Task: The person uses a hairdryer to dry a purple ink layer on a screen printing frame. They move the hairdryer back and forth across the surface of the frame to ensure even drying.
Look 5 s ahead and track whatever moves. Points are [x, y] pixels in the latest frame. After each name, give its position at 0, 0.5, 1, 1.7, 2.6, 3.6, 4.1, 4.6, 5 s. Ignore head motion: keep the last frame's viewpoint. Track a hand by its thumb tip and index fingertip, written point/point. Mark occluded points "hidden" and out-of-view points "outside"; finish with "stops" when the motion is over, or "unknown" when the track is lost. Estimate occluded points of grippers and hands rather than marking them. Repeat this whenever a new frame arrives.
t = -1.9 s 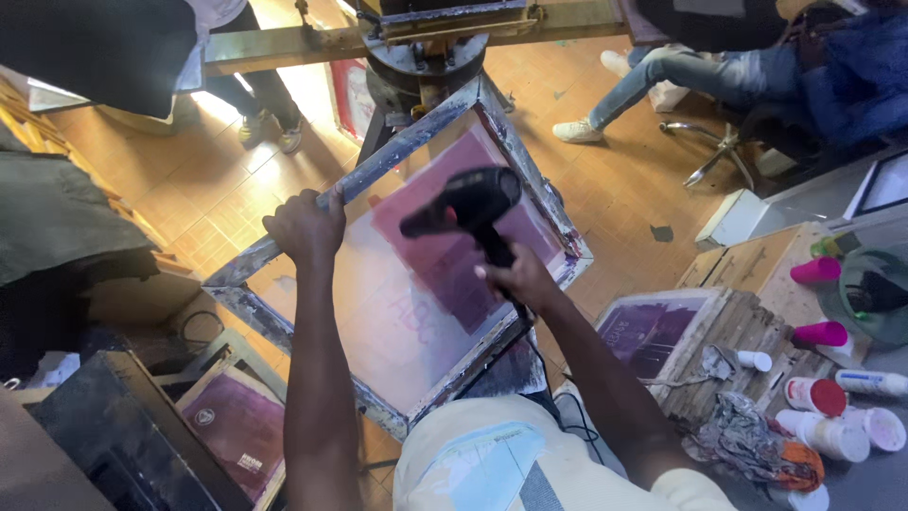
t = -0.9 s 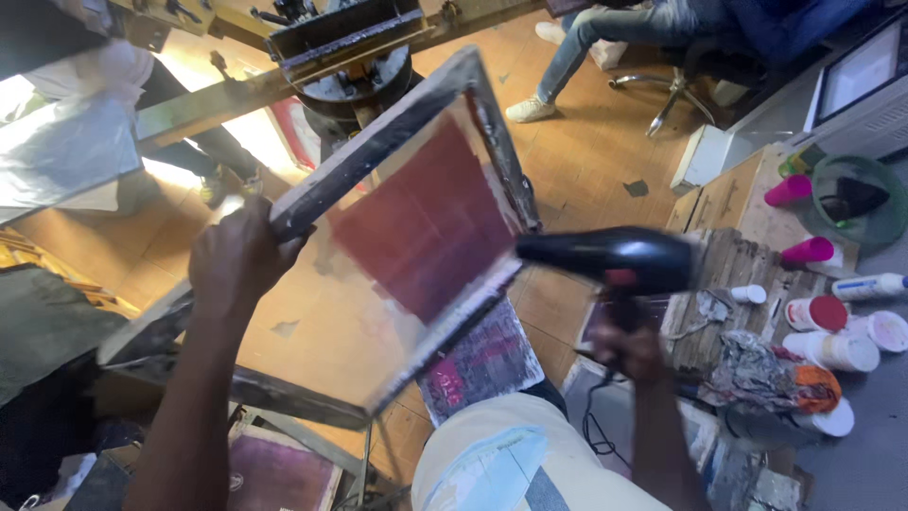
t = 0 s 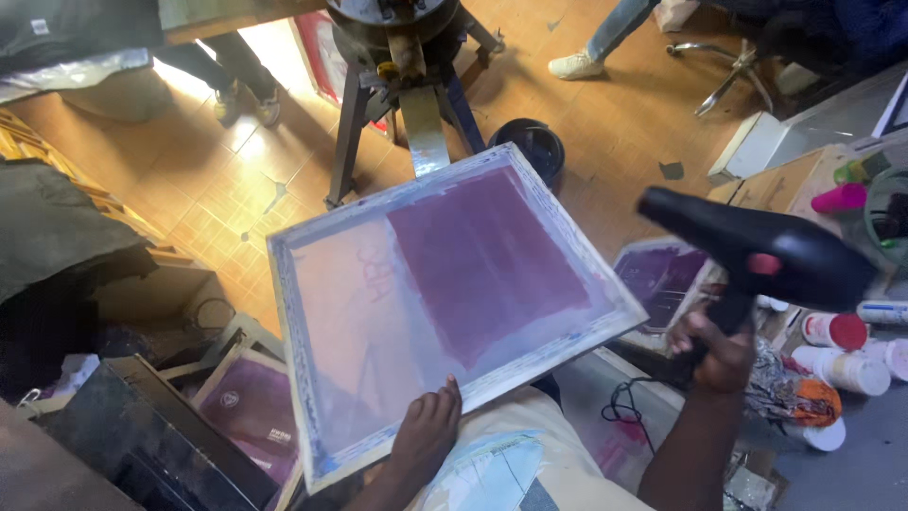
black hairdryer: [762, 255] [576, 276] [557, 286] [514, 325] [598, 299] [560, 175] [512, 167] [426, 200] [429, 250]
screen printing frame with purple patch: [433, 295] [428, 292] [440, 291] [450, 295] [443, 285] [449, 282] [444, 286] [444, 291] [441, 293]
left hand: [443, 409]/[451, 377] [447, 400]/[454, 374] [446, 401]/[450, 371] [510, 404]/[474, 369] [539, 359]/[511, 311] [538, 319]/[503, 286] [512, 294]/[475, 265] [527, 323]/[496, 290] [518, 339]/[488, 314]
right hand: [699, 319]/[714, 296] [577, 335]/[580, 321] [569, 346]/[573, 337] [544, 372]/[538, 359] [591, 362]/[602, 364] [563, 237]/[567, 232] [523, 225]/[527, 209] [451, 253]/[453, 233] [457, 304]/[456, 281]

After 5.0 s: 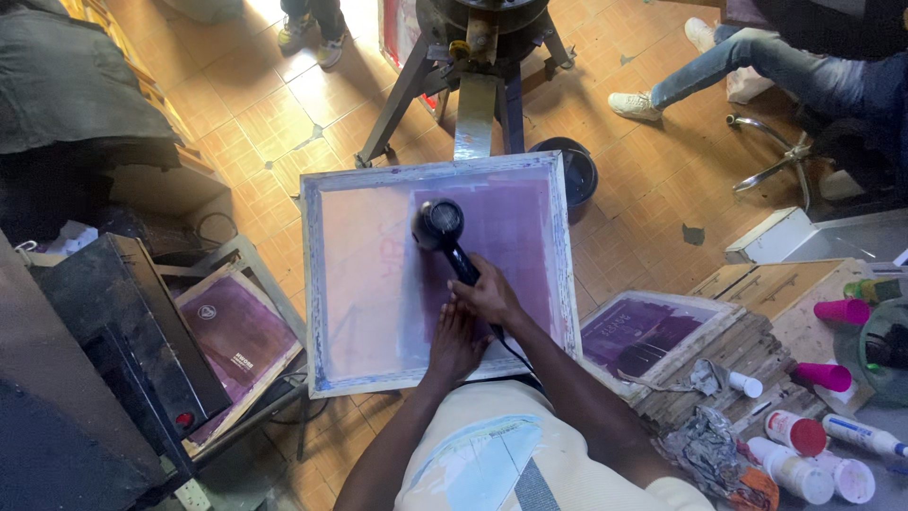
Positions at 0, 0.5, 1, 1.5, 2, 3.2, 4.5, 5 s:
black hairdryer: [440, 227] [472, 270] [477, 286] [546, 268] [575, 301] [553, 180] [509, 244] [569, 271]
left hand: [495, 338]/[475, 306] [470, 347]/[471, 328] [454, 332]/[419, 306] [491, 315]/[469, 273] [517, 338]/[502, 284] [498, 347]/[496, 309] [468, 298]/[473, 294] [497, 294]/[490, 267]
right hand: [449, 286]/[455, 265] [463, 330]/[467, 305] [481, 345]/[479, 321] [534, 328]/[539, 310] [563, 360]/[565, 348] [541, 237]/[550, 225] [506, 304]/[510, 287] [552, 331]/[557, 326]

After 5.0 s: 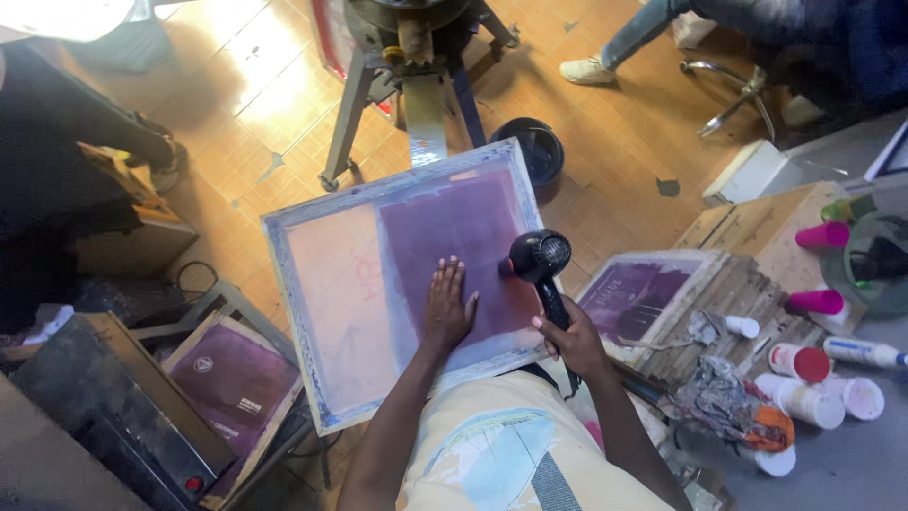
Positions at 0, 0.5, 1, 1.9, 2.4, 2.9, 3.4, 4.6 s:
black hairdryer: [539, 258] [550, 290] [517, 291] [511, 179] [408, 197] [449, 281] [489, 292] [551, 235]
left hand: [476, 294]/[464, 268] [494, 321]/[479, 291] [472, 341]/[463, 312] [450, 342]/[436, 316] [469, 358]/[456, 325] [437, 350]/[427, 331] [474, 339]/[444, 300] [490, 343]/[468, 304]
right hand: [534, 322]/[539, 315] [549, 347]/[554, 350] [528, 356]/[527, 335] [502, 236]/[518, 215] [423, 254]/[425, 228] [474, 340]/[469, 320] [504, 356]/[499, 331] [545, 296]/[548, 291]

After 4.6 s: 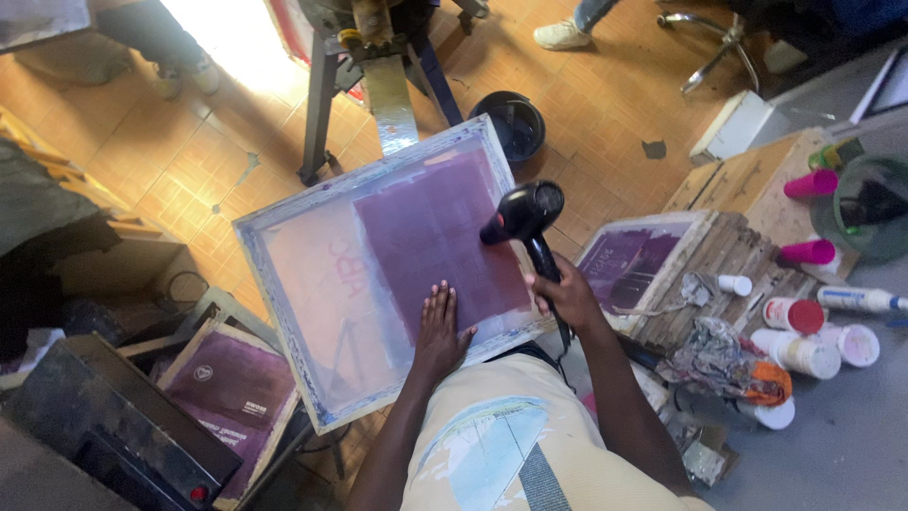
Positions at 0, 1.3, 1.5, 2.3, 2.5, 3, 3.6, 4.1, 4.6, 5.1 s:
black hairdryer: [528, 214] [382, 245] [417, 268] [500, 256] [521, 260] [566, 260] [536, 239] [505, 161] [442, 169] [433, 164]
left hand: [478, 329]/[454, 291] [397, 323]/[372, 310] [386, 316]/[365, 299] [408, 300]/[399, 286] [412, 297]/[411, 287] [439, 302]/[416, 276] [454, 328]/[428, 302] [453, 336]/[426, 311] [440, 344]/[407, 321] [432, 341]/[397, 320]
right hand: [527, 277]/[530, 271] [421, 297]/[413, 275] [453, 321]/[442, 299] [509, 323]/[509, 311] [529, 328]/[531, 317] [560, 328]/[566, 324] [529, 303]/[537, 300] [506, 227]/[515, 223] [456, 232]/[459, 206] [445, 229]/[450, 216]

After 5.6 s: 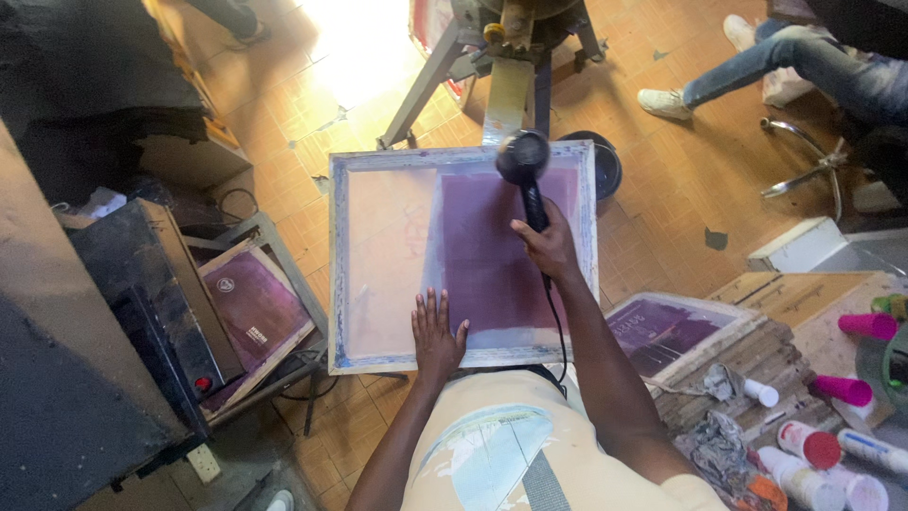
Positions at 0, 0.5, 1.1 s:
black hairdryer: [524, 160] [476, 166] [501, 256]
left hand: [468, 322]/[445, 293] [490, 326]/[468, 292] [466, 304]/[447, 278]
right hand: [512, 223]/[522, 212] [478, 226]/[486, 205] [507, 325]/[509, 303]

